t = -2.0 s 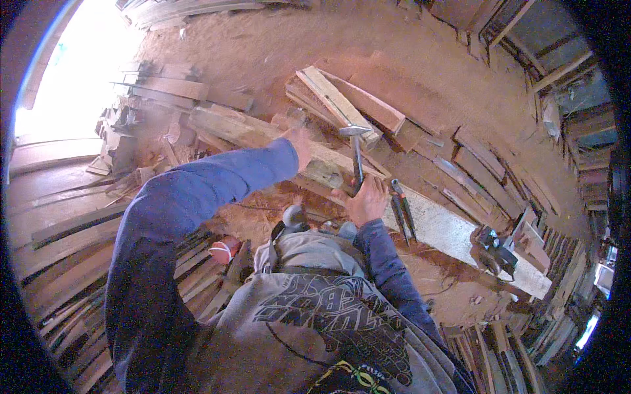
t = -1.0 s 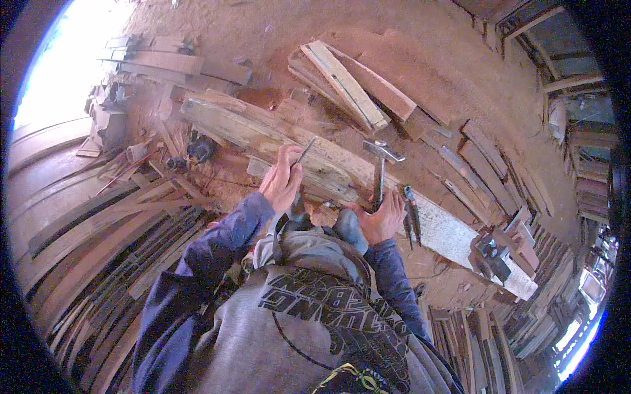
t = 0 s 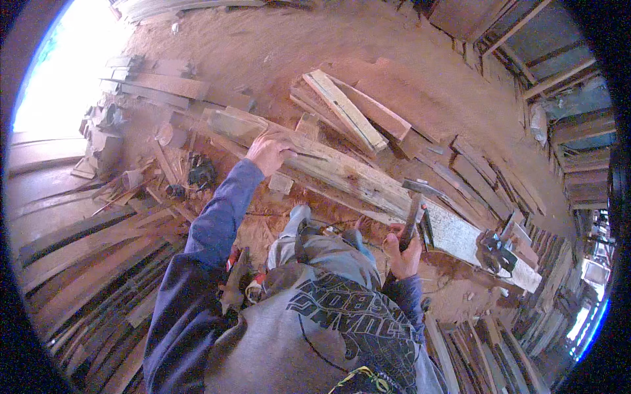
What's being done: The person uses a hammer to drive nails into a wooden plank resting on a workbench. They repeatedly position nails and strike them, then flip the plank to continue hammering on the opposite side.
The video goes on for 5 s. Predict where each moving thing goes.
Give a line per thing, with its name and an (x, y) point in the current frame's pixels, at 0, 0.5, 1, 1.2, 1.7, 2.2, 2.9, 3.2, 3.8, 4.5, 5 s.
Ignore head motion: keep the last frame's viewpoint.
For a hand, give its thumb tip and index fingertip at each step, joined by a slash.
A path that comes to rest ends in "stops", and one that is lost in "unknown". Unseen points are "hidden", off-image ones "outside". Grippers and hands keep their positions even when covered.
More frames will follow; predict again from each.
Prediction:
hammer with dark handle: (412, 213) (346, 187) (347, 190) (345, 192) (345, 196) (341, 195) (340, 191) (344, 182) (322, 181) (397, 259) (392, 261)
long metal nail: (308, 155) (310, 160) (315, 161) (313, 161) (300, 155) (300, 156) (301, 159) (302, 157) (297, 153) (322, 160) (360, 159)
left hand: (292, 154)/(292, 150) (298, 158)/(298, 154) (301, 159)/(301, 155) (300, 160)/(302, 155) (282, 154)/(285, 150) (285, 154)/(287, 150) (285, 160)/(286, 155) (287, 153)/(287, 149) (284, 152)/(285, 146) (310, 155)/(314, 149) (357, 166)/(363, 158)
right hand: (391, 234)/(397, 228) (336, 216)/(349, 207) (338, 213)/(352, 212) (337, 215)/(351, 214) (337, 220)/(349, 222) (327, 212)/(344, 208) (316, 205)/(330, 201) (325, 200)/(337, 198) (315, 204)/(329, 201) (379, 272)/(372, 278) (375, 274)/(369, 281)

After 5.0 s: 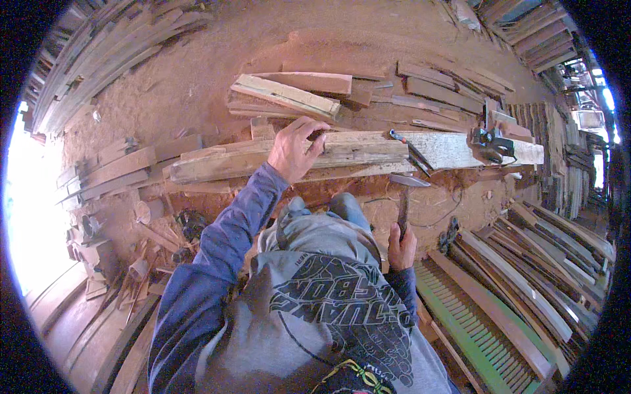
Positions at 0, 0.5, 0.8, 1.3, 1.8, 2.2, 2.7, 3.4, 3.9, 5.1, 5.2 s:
hammer with dark handle: (404, 204) (409, 198) (407, 177) (417, 171) (397, 167) (414, 129) (407, 131) (437, 150) (439, 153) (446, 163) (446, 163)
long metal nail: (323, 131) (331, 132) (337, 137) (343, 143) (345, 145) hidden hidden hidden hidden hidden hidden
pincers with black and orange handles: (412, 152) (412, 152) (412, 152) (412, 152) (412, 152) (412, 152) (412, 152) (412, 152) (412, 152) (431, 161) (440, 165)
left hand: (324, 139)/(326, 129) (332, 137)/(335, 126) (339, 146)/(341, 139) (335, 149)/(347, 144) (336, 151)/(345, 145) (367, 138)/(364, 138) (366, 123)/(354, 128) (320, 166)/(318, 163) (314, 174)/(311, 163) (315, 164)/(311, 164) (317, 163)/(314, 159)
right hand: (395, 224)/(394, 233) (398, 220)/(399, 222) (401, 208)/(403, 195) (393, 197)/(400, 189) (396, 194)/(404, 190) (398, 150)/(407, 141) (392, 155)/(398, 147) (436, 164)/(440, 160) (429, 165)/(436, 155) (428, 182)/(428, 177) (433, 189)/(433, 182)

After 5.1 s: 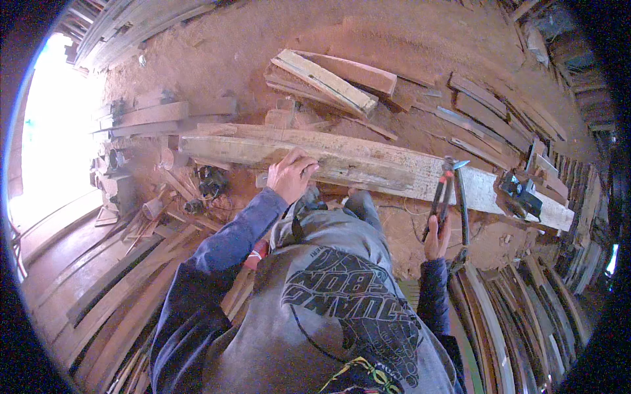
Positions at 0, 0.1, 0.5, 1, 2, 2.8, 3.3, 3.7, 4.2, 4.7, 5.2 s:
pincers with black and orange handles: (442, 197) (446, 207) (398, 221) (331, 218) (302, 217) (301, 213) (307, 207) (306, 204) (309, 204) (315, 208) (311, 198)
weathered thick wooden plank: (301, 160) (301, 160) (301, 160) (293, 157) (290, 170) stops
left hand: (315, 168)/(311, 166) (317, 168)/(315, 162) (307, 155)/(305, 148) (277, 168)/(281, 135) (273, 173)/(280, 162) (273, 174)/(278, 165) (272, 174)/(276, 167) stops
right hand: (432, 218)/(434, 211) (429, 229)/(433, 221) (390, 252)/(392, 255) (344, 263)/(344, 238) (313, 271)/(314, 235) (319, 250)/(318, 233) (340, 250)/(324, 227) (326, 240)/(322, 215) (338, 214)/(321, 215) (329, 212)/(322, 210) (322, 209)/(315, 212)

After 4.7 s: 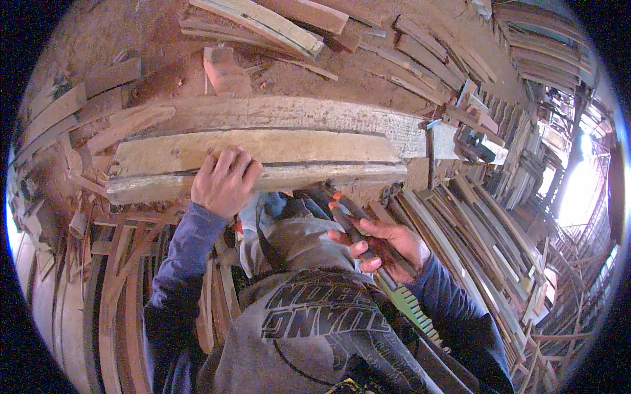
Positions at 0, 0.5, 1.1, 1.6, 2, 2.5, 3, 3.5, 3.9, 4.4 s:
hammer with dark handle: (431, 154) (431, 154) (431, 154) (431, 154) (431, 154) (431, 154) (431, 154) (432, 142) (424, 132) (462, 157)
long metal nail: hidden hidden hidden hidden hidden (233, 141) (282, 172) (281, 160) (317, 153) (295, 122)
pincers with black and orange handles: (356, 226) (358, 220) (362, 216) (388, 188) (417, 211) (415, 206) (408, 140) (403, 133) stops
weathered thick wooden plank: (263, 162) (263, 161) (263, 158) (263, 148) (269, 141) (267, 126) stops
left hand: (247, 173)/(250, 163) (245, 172)/(249, 163) (242, 173)/(249, 154) (246, 163)/(246, 119) (240, 159)/(246, 116) (244, 146)/(235, 121) (296, 180)/(296, 162) (293, 153)/(294, 147) (330, 155)/(321, 139) (305, 134)/(303, 122)
right hand: (363, 221)/(338, 211) (359, 222)/(342, 222) (363, 227)/(355, 228) (387, 208)/(382, 204) (408, 224)/(406, 219) (409, 220)/(410, 199) (404, 152)/(412, 135) (423, 143)/(436, 134) (423, 147)/(424, 139) (450, 160)/(437, 157)

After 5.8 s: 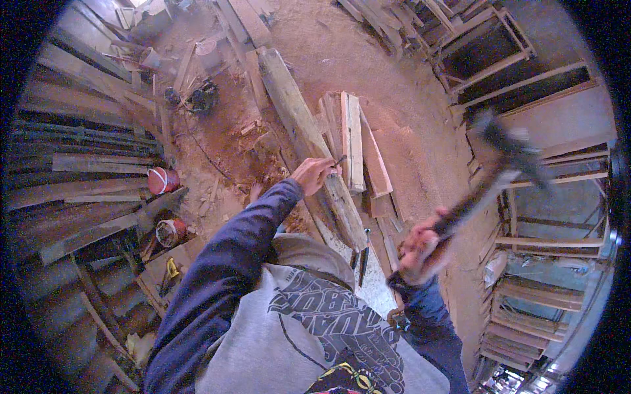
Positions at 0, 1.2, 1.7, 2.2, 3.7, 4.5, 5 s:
hammer with dark handle: (477, 194) (403, 184) (372, 188) (368, 188) (363, 192) (387, 212) (428, 272)
long metal nail: (337, 163) (336, 162) hidden hidden (339, 164) (340, 177) (342, 175)
weathered thick wooden plank: (313, 148) (313, 148) (307, 141) (298, 140) (297, 141) (307, 148) (307, 148)
left hand: (323, 175)/(333, 165) (331, 168)/(336, 163) (337, 140)/(329, 158) (328, 120)/(328, 136) (337, 155)/(346, 153) (327, 177)/(342, 176) (330, 178)/(338, 176)
right hand: (402, 228)/(400, 210) (391, 224)/(397, 214) (330, 213)/(350, 209) (327, 216)/(354, 212) (327, 216)/(350, 214) (365, 247)/(372, 239) (382, 259)/(385, 246)

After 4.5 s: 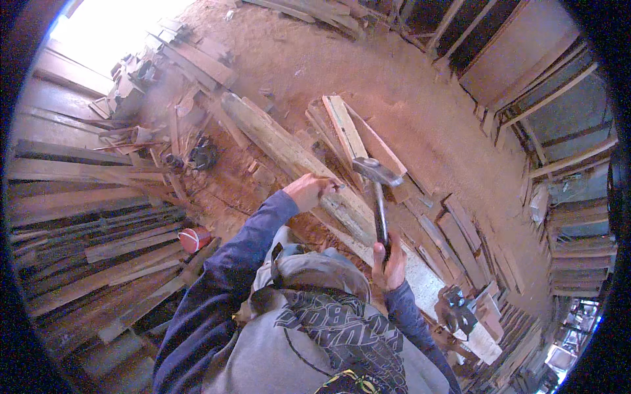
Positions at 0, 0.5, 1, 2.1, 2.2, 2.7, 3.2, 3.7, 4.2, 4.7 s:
hammer with dark handle: (380, 209) (436, 258) (381, 207) (404, 223) (405, 225) (405, 220) (403, 218) (399, 219) (406, 226) (415, 279)
weathered thick wooden plank: (308, 172) (308, 172) (308, 172) (308, 172) (308, 172) (296, 165) (295, 160) (293, 169) (302, 176) (302, 176)
left hand: (322, 191)/(335, 185) (325, 191)/(332, 187) (326, 191)/(335, 187) (355, 177)/(347, 198) (356, 183)/(352, 199) (367, 200)/(363, 206) (363, 200)/(362, 202) (374, 212)/(367, 214) (323, 189)/(316, 178) (320, 191)/(319, 188)
right hand: (376, 247)/(384, 236) (391, 256)/(394, 241) (384, 246)/(390, 239) (377, 232)/(389, 231) (378, 234)/(390, 232) (378, 233)/(385, 233) (375, 233)/(382, 231) (372, 237)/(381, 232) (384, 242)/(390, 245) (403, 291)/(406, 293)

